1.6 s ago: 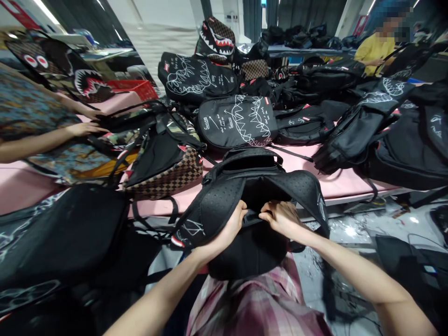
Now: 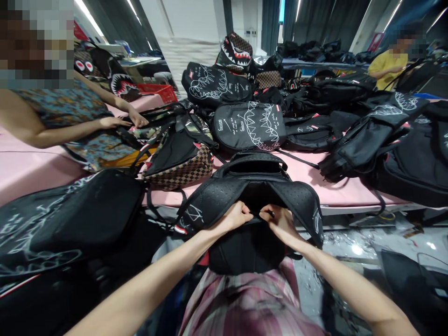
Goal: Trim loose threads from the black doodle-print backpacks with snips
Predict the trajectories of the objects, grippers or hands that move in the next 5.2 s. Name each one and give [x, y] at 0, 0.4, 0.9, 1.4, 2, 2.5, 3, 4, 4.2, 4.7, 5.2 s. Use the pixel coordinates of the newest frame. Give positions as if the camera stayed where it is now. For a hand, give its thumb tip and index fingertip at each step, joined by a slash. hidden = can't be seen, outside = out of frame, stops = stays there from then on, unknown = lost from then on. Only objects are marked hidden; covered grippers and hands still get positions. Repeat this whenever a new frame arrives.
black doodle-print backpack: [250, 215] [251, 213] [250, 216] [249, 215] [254, 203] [248, 198] [267, 189] [271, 191] stops
small black thread snips: [262, 215] [265, 211] [270, 214] [261, 209] [275, 186] [319, 228] [310, 243] [306, 245] [302, 244] [311, 245] [304, 245]
left hand: [250, 216]/[247, 215] [249, 219]/[248, 222] [249, 210]/[248, 211] [249, 208]/[247, 210] [246, 239]/[250, 245] [212, 236]/[214, 221] [246, 231]/[242, 212] [287, 225]/[287, 230] [287, 226]/[287, 232] [283, 222]/[280, 228] [287, 231]/[286, 232]
right hand: [263, 213]/[260, 215] [267, 214]/[265, 210] [269, 215]/[268, 213] [261, 211]/[261, 215] [273, 186]/[269, 187] [312, 223]/[307, 227] [301, 238]/[306, 239] [302, 242]/[302, 240] [301, 242]/[299, 240] [308, 244]/[306, 242] [302, 244]/[301, 242]

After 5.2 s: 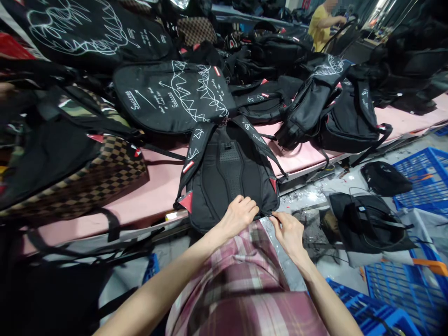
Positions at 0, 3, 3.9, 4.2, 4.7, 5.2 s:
black doodle-print backpack: [230, 174] [239, 176] [238, 177] [240, 176] [240, 177] [237, 178]
small black thread snips: [274, 217] [244, 236] [239, 241] [238, 260] [254, 235] [242, 234]
left hand: [256, 211]/[255, 212] [215, 224]/[206, 211] [214, 241]/[218, 237] [225, 243]/[231, 241] [221, 245]/[220, 247] [220, 246]/[221, 253]
right hand: [272, 218]/[271, 215] [245, 239]/[246, 235] [240, 244]/[238, 247] [243, 259]/[241, 261] [249, 237]/[250, 228] [240, 236]/[235, 232]

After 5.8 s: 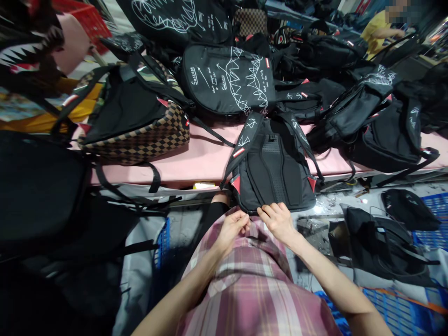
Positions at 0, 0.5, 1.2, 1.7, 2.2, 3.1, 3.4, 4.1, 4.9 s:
small black thread snips: [263, 212] [265, 209] [262, 207] [271, 208] [267, 208] [260, 212] [258, 214] [264, 202] [255, 204]
left hand: [250, 215]/[246, 223] [250, 213]/[246, 218] [258, 216]/[253, 223] [179, 234]/[179, 237] [257, 213]/[258, 218] [248, 223]/[247, 229] [250, 226]/[249, 231] [242, 228]/[247, 224] [240, 209]/[242, 211]
right hand: [263, 214]/[258, 210] [262, 213]/[259, 209] [261, 212]/[260, 212] [269, 213]/[267, 209] [267, 212]/[264, 208] [260, 214]/[256, 210] [258, 216]/[254, 211] [268, 202]/[266, 197] [253, 208]/[251, 205]

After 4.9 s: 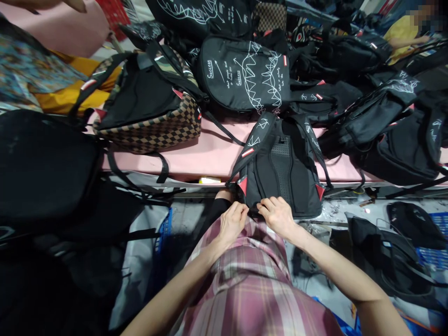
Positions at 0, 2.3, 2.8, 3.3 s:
black doodle-print backpack: [283, 168] [282, 175] [278, 178] [281, 180]
small black thread snips: [262, 206] [267, 227] [314, 230] [331, 206]
left hand: [246, 209]/[248, 212] [253, 197]/[250, 193] [244, 201]/[242, 197] [239, 179]/[243, 176]
right hand: [260, 210]/[258, 207] [260, 226]/[255, 226] [305, 225]/[297, 222] [324, 202]/[322, 199]

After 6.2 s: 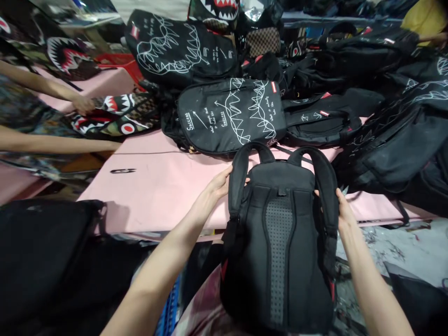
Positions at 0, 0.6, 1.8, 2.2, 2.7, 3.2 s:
black doodle-print backpack: [279, 238] [272, 271] [262, 279] [259, 264] [260, 264] [262, 262]
small black thread snips: [342, 192] [297, 281] [246, 235] [246, 232] [250, 238] [247, 236]
left hand: [235, 169]/[243, 171] [263, 317]/[261, 301] [237, 275]/[235, 276] [225, 230]/[232, 225] [235, 232]/[238, 231] [232, 230]/[235, 231]
right hand: [333, 192]/[318, 190] [286, 280]/[283, 277] [241, 236]/[244, 233] [245, 237]/[247, 234] [248, 242]/[249, 239] [246, 241]/[247, 237]

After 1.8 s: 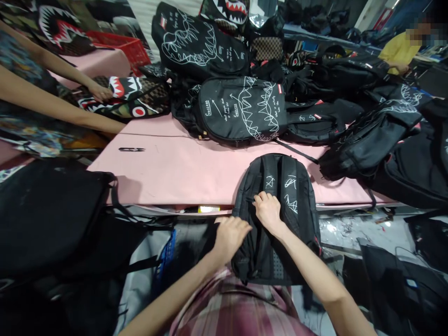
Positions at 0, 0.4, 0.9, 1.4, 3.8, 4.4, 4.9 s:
black doodle-print backpack: [276, 219] [272, 213] [273, 212] [273, 212] hidden hidden [43, 183]
small black thread snips: [256, 201] [256, 200] [260, 203] [257, 202] [288, 221] [304, 205] [301, 191]
left hand: [251, 227]/[248, 230] [239, 198]/[243, 195] [247, 199]/[249, 199] [244, 199]/[245, 200] outside outside [245, 166]/[243, 163]
right hand: [253, 201]/[254, 200] [256, 202]/[256, 202] [259, 205]/[258, 204] [256, 205]/[256, 204] [286, 224]/[287, 217] [297, 204]/[299, 200] [302, 191]/[301, 189]

